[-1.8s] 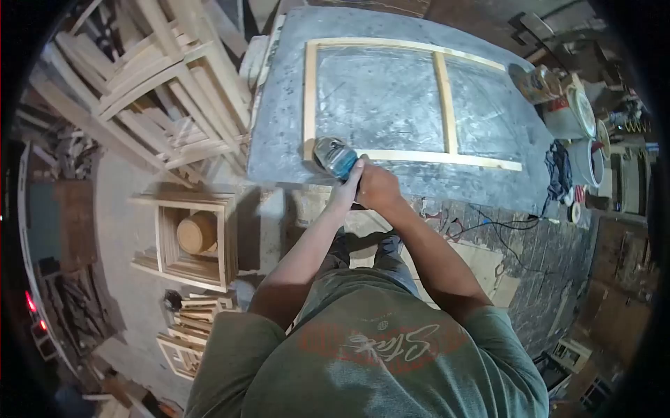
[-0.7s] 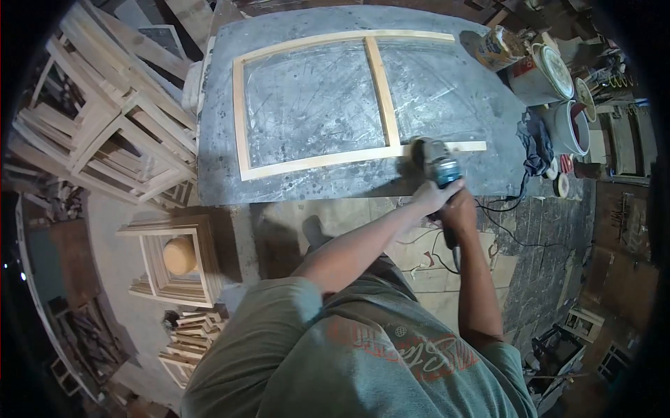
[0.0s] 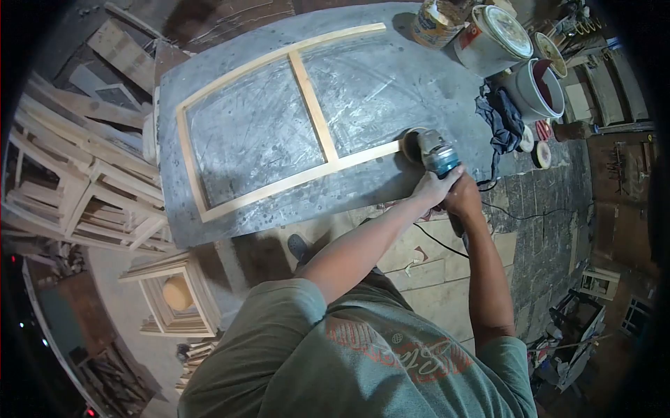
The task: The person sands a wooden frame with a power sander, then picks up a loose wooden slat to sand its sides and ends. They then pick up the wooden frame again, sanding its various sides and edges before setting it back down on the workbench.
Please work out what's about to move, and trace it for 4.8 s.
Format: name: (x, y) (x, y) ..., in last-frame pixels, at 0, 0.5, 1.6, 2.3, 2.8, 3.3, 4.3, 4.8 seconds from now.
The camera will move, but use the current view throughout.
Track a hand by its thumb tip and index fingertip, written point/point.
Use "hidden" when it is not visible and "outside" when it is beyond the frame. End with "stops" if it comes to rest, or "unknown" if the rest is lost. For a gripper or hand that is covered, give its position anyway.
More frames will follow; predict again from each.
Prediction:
blue and silver power sander: (438, 156) (420, 160) (514, 231) (442, 278) (438, 302) (432, 275) (430, 274) (441, 281)
open-ended wooden frame with crossbar: (314, 107) (314, 107) (312, 117) (301, 166) (307, 171) (307, 175) (318, 173) (318, 181)
left hand: (461, 169)/(450, 170) (442, 173)/(433, 173) (382, 176)/(382, 163) (357, 248)/(356, 232) (361, 252)/(363, 238) (360, 257)/(358, 243) (376, 247)/(364, 230) (367, 257)/(360, 240)
right hand: (437, 185)/(453, 176) (422, 191)/(437, 182) (497, 245)/(505, 231) (432, 297)/(442, 275) (429, 315)/(430, 302) (434, 289)/(422, 283) (418, 291)/(427, 269) (433, 294)/(434, 276)

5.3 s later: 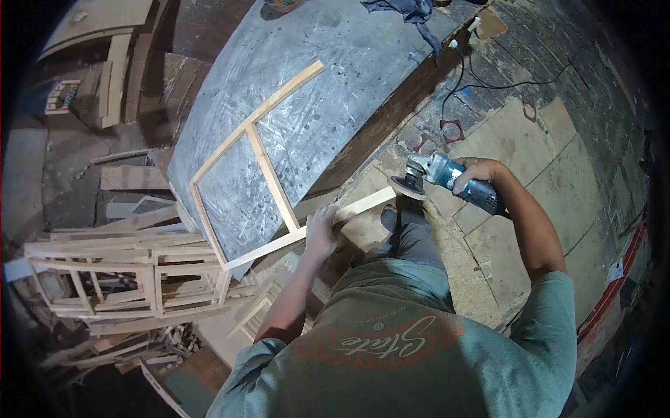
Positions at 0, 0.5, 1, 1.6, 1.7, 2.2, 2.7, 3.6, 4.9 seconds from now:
blue and silver power sander: (448, 176) (463, 185) (450, 120) (363, 61) (361, 66) (372, 69) (372, 97) (358, 89) (456, 58)
open-ended wooden frame with crossbar: (270, 178) (263, 169) (264, 167) (247, 171) (245, 172) (233, 172) (229, 173) (227, 175) (251, 150)
left hand: (342, 225)/(339, 210) (345, 176)/(337, 163) (308, 96)/(299, 87) (289, 91)/(281, 81) (286, 91)/(278, 80) (272, 91)/(262, 79) (266, 92)/(257, 80) (264, 94)/(254, 81) (284, 180)/(272, 181)
right hand: (457, 192)/(444, 178) (463, 202)/(460, 187) (446, 150)/(448, 125) (363, 87)/(374, 60) (366, 94)/(376, 68) (376, 84)/(373, 87) (376, 113)/(370, 107) (350, 111)/(350, 102) (454, 78)/(450, 64)

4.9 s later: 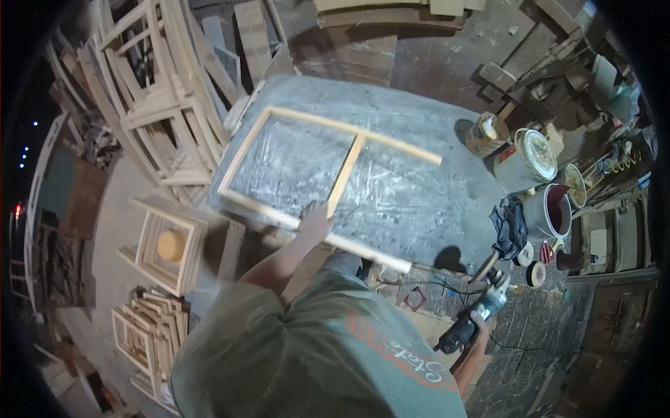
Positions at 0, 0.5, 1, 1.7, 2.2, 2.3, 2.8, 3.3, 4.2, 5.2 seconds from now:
blue and silver power sander: (487, 306) (441, 231) (361, 205) (364, 179) (362, 194) (371, 177) (357, 198) (365, 186) (365, 181) (369, 162)
left hand: (333, 218)/(326, 207) (335, 221)/(314, 196) (293, 206)/(262, 194) (289, 211)/(261, 199) (289, 211)/(262, 200) (296, 211)/(269, 198) (297, 215)/(271, 205) (284, 204)/(265, 197) (299, 202)/(281, 189) (295, 204)/(281, 192)
right hand: (475, 313)/(480, 303) (430, 252)/(442, 231) (375, 225)/(380, 199) (373, 197)/(384, 173) (377, 209)/(382, 185) (383, 192)/(391, 171) (371, 215)/(378, 188) (377, 203)/(385, 177) (376, 195)/(385, 169) (381, 177)/(388, 159)

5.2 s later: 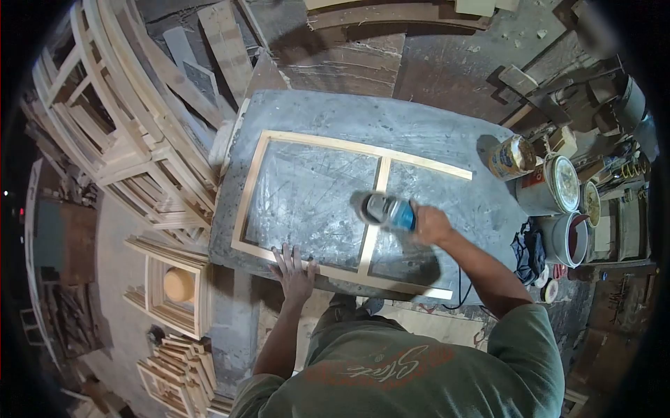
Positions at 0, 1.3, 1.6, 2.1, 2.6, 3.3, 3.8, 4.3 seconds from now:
blue and silver power sander: (394, 213) (399, 153) (460, 175) (425, 163) (330, 139) (247, 186) (245, 182) (269, 133)
right hand: (409, 232)/(415, 208) (402, 179)/(414, 165) (457, 200)/(469, 185) (423, 184)/(437, 170) (335, 162)/(348, 138) (266, 200)/(265, 173) (264, 194)/(261, 166) (281, 150)/(287, 126)

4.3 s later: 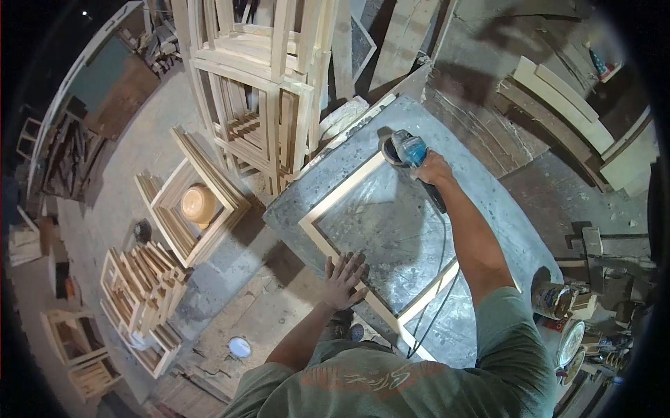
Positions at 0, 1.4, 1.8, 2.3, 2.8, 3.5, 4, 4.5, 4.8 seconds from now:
blue and silver power sander: (411, 152) (459, 296) (485, 269) (524, 328) outside outside (420, 369) (433, 361) (476, 388)
open-ended wooden frame with crossbar: (440, 282) (440, 282) (440, 282) (440, 282) (474, 294) (468, 279) (461, 289) stops
left hand: (367, 290)/(364, 264) (367, 290)/(365, 270) (367, 291)/(364, 270) (370, 306)/(371, 284) (431, 323)/(436, 303) (513, 245)/(504, 218) (384, 358)/(383, 350) (369, 337)/(364, 329) (381, 337)/(396, 317)
right hand: (414, 176)/(429, 157) (456, 320)/(477, 302) (479, 294)/(492, 281) (509, 340)/(519, 336) outside/(477, 417) outside (398, 381)/(422, 379) (416, 379)/(438, 373) (459, 398)/(474, 398)

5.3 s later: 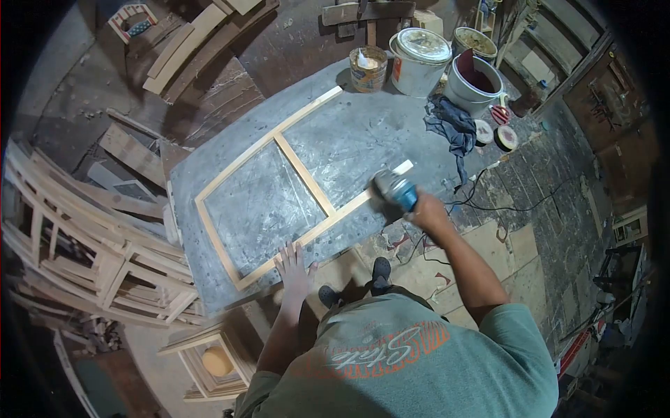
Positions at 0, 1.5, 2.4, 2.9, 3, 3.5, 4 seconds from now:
blue and silver power sander: (399, 191) (237, 292) (218, 260) (254, 279) (260, 275) (304, 249) (265, 272)
left hand: (317, 263)/(296, 244) (237, 288)/(259, 282) (217, 258)/(240, 252) (256, 277)/(278, 271) (264, 274)/(285, 267) (315, 250)/(330, 243) (272, 273)/(294, 270)
right hand: (407, 218)/(418, 192) (252, 295)/(250, 279) (228, 263)/(231, 248) (264, 286)/(264, 267) (271, 285)/(273, 265) (304, 271)/(315, 249) (282, 284)/(283, 266)

